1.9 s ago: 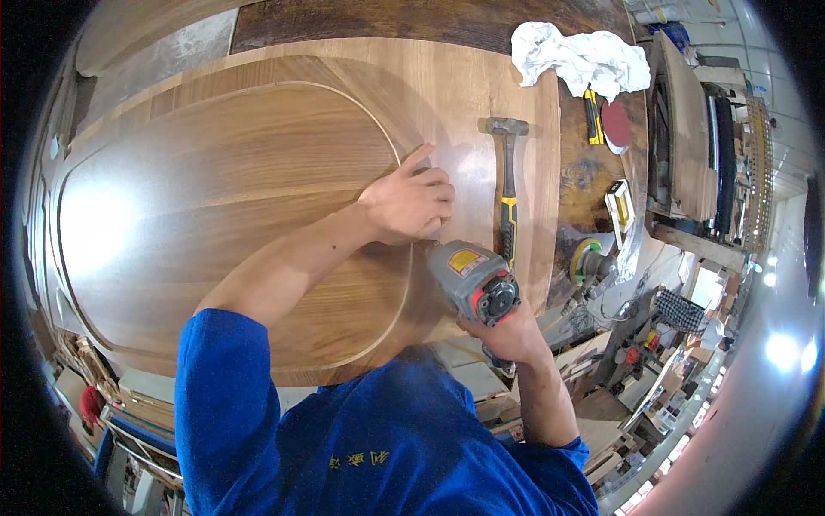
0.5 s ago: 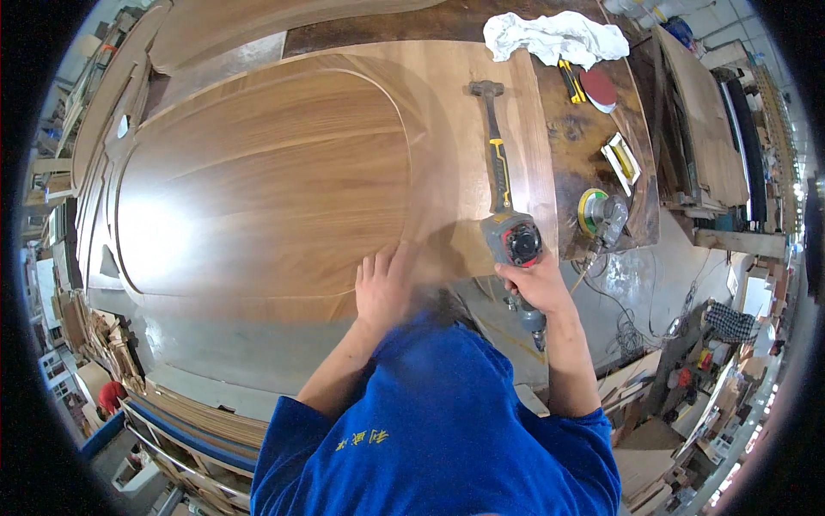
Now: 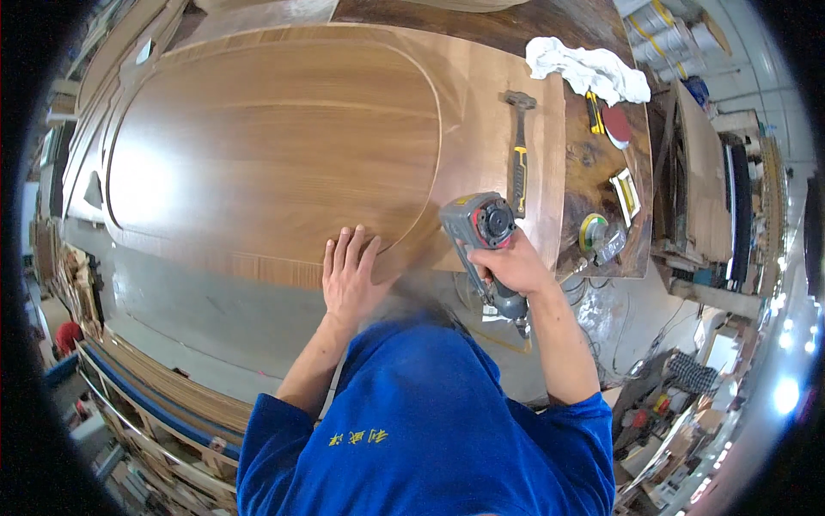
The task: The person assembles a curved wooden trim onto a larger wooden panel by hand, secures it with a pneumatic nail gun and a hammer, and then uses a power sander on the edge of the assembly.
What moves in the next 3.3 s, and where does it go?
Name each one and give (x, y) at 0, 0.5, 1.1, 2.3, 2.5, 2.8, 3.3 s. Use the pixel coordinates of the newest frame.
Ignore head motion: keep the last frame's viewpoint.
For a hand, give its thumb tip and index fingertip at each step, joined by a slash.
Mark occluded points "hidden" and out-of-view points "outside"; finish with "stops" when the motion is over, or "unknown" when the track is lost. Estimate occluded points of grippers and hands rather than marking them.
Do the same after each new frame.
grey pneumatic nail gun: (482, 239) (480, 239) (439, 283) (572, 165) stops
yellow-green orbital sander: (602, 236) (602, 236) (602, 236) (603, 230) (596, 229) (625, 305) (391, 387)
left hand: (392, 274)/(377, 238) (396, 273)/(379, 239) (360, 290)/(337, 239) (353, 289)/(346, 260) (385, 279)/(373, 244) (397, 267)/(392, 220) (375, 289)/(393, 251)
right hand: (472, 254)/(467, 239) (464, 249)/(458, 239) (427, 307)/(420, 280) (594, 223)/(617, 217) (593, 221)/(616, 221) (639, 314)/(640, 312) (400, 401)/(411, 386)

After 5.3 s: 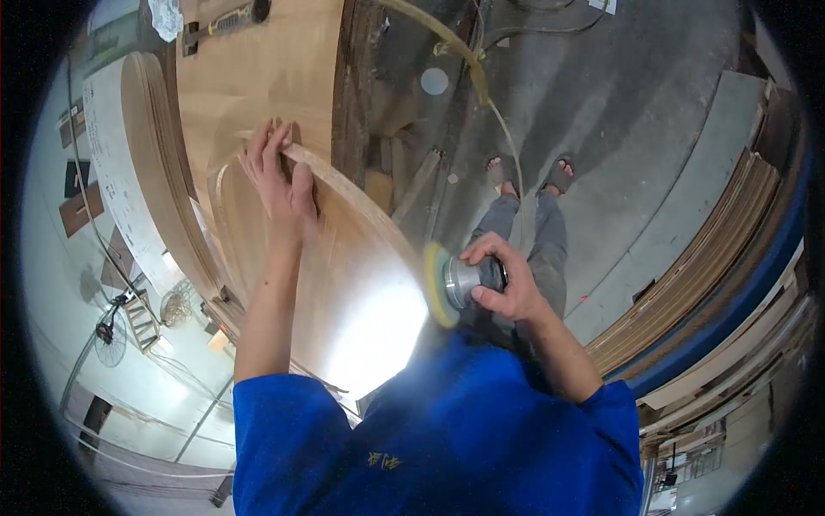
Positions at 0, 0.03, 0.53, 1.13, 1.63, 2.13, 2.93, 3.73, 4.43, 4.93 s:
yellow-green orbital sander: (459, 281) (459, 281) (453, 284) (460, 295) (453, 277) (450, 272) (460, 293) (460, 306) (462, 313) (467, 308)
oval wooden panel with curved trim: (325, 271) (326, 269) (324, 269) (325, 271) (322, 268) (321, 265) (323, 264) (325, 264) (313, 271) (308, 263)
left hand: (310, 163)/(294, 130) (307, 163)/(291, 127) (305, 157)/(293, 121) (308, 157)/(294, 121) (310, 157)/(293, 119) (314, 158)/(292, 120) (310, 157)/(287, 119) (309, 156)/(284, 119) (312, 150)/(282, 114) (317, 149)/(280, 112)
right hand: (470, 290)/(472, 257) (469, 293)/(470, 259) (464, 298)/(467, 264) (475, 309)/(477, 280) (467, 292)/(469, 259) (466, 291)/(467, 254) (471, 308)/(471, 276) (471, 319)/(475, 288) (472, 326)/(478, 300) (471, 323)/(481, 293)

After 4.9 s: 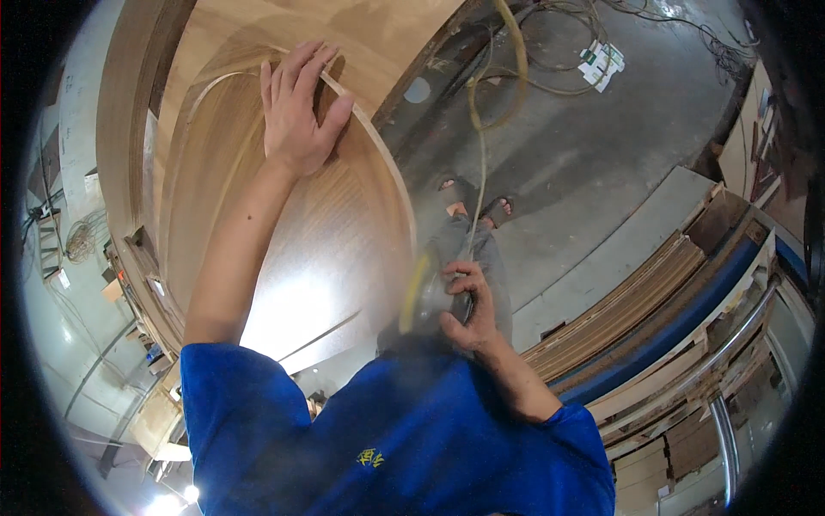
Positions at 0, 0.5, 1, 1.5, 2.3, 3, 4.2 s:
yellow-green orbital sander: (434, 299) (439, 244) (441, 248) (429, 203) (419, 181) (423, 211) (412, 194)
oval wooden panel with curved trim: (290, 213) (279, 205) (275, 186) (278, 177) (271, 172) (287, 196) hidden
left hand: (351, 99)/(332, 48) (312, 73)/(283, 44) (308, 78)/(282, 50) (305, 76)/(285, 50) (307, 79)/(292, 53) (319, 128)/(313, 97) unknown
right hand: (437, 315)/(451, 287) (445, 262)/(456, 231) (451, 267)/(457, 233) (444, 223)/(441, 183) (440, 195)/(434, 163) (440, 226)/(440, 196) (433, 216)/(431, 180)

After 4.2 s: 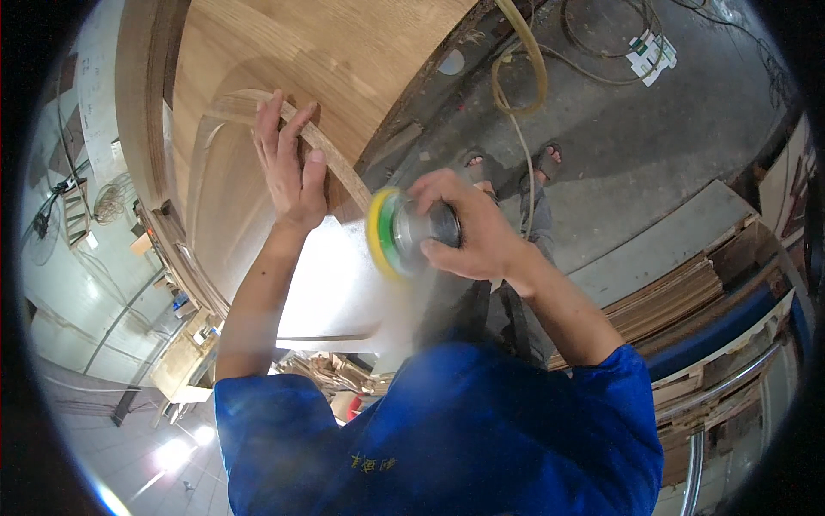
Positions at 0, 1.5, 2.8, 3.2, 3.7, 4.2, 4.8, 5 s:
yellow-green orbital sander: (409, 232) (438, 300) (445, 311) (449, 310) (439, 291) (417, 241) (418, 237) (413, 234)
oval wooden panel with curved trim: hidden (307, 242) (275, 264) (267, 259) (290, 237) (291, 224) (300, 217) (299, 215)
right hand: (428, 256)/(430, 218) (452, 316)/(454, 288) (448, 324)/(463, 294) (450, 324)/(465, 294) (447, 308)/(457, 278) (438, 269)/(438, 233) (435, 257)/(434, 221) (429, 249)/(428, 211)

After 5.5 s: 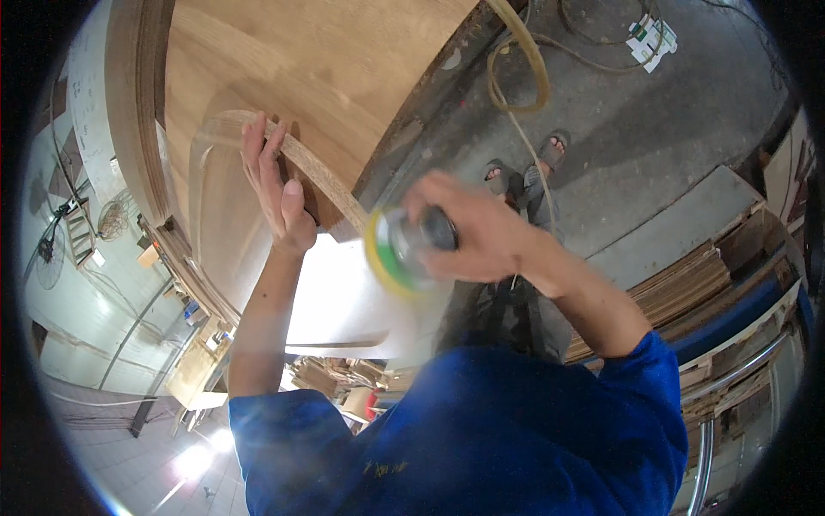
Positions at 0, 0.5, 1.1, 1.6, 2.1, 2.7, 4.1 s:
yellow-green orbital sander: (407, 245) (401, 236) (415, 260) (437, 319) (448, 332) (481, 316) (458, 287)
oval wooden panel with curved trim: (297, 241) (298, 243) (303, 248) (319, 272) (340, 311) (328, 303) (277, 293)
left hand: (295, 179)/(282, 124) (291, 180)/(283, 123) (289, 178)/(283, 122) (284, 166)/(274, 115) (383, 300)/(400, 287) (395, 350)/(399, 346) (340, 221)/(302, 189)
right hand: (428, 264)/(424, 225) (419, 247)/(414, 209) (432, 276)/(433, 241) (448, 337)/(450, 305) (455, 346)/(463, 325) (484, 325)/(497, 306) (466, 298)/(479, 270)

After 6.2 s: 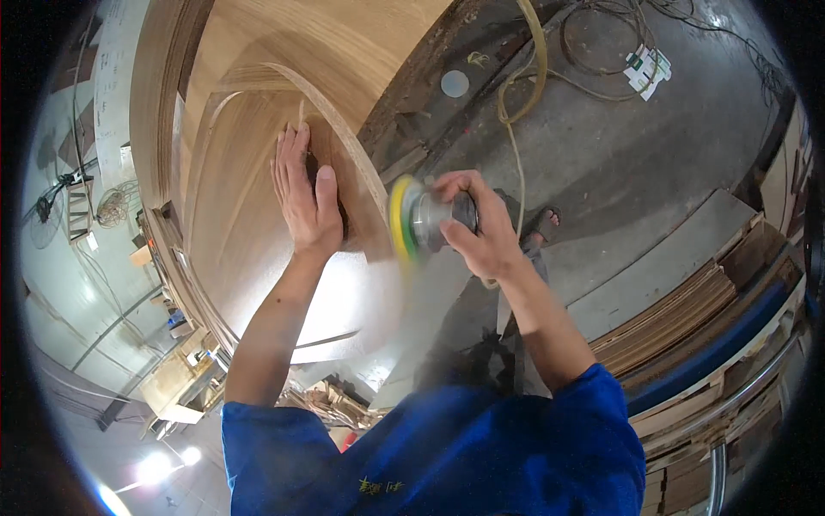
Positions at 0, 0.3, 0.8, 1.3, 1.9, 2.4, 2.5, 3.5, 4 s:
yellow-green orbital sander: (428, 219) (428, 220) (432, 226) (428, 224) (436, 269) (425, 263) (426, 270) (422, 279) (414, 317)
oval wooden panel with curved trim: (294, 219) (295, 220) (294, 220) (296, 218) (298, 221) (302, 229) (302, 229) (302, 241) (305, 245)
left hand: (325, 166)/(304, 128) (325, 166)/(304, 127) (324, 166)/(303, 127) (323, 164)/(302, 126) (321, 164)/(300, 127) (314, 158)/(293, 123) (314, 158)/(293, 122) (311, 149)/(292, 113) (308, 148)/(291, 112)
right hand: (442, 241)/(449, 208) (440, 235)/(450, 204) (443, 238)/(450, 208) (440, 230)/(447, 202) (445, 283)/(453, 251) (437, 286)/(452, 257) (436, 292)/(451, 263) (431, 298)/(448, 275) (417, 333)/(434, 314)

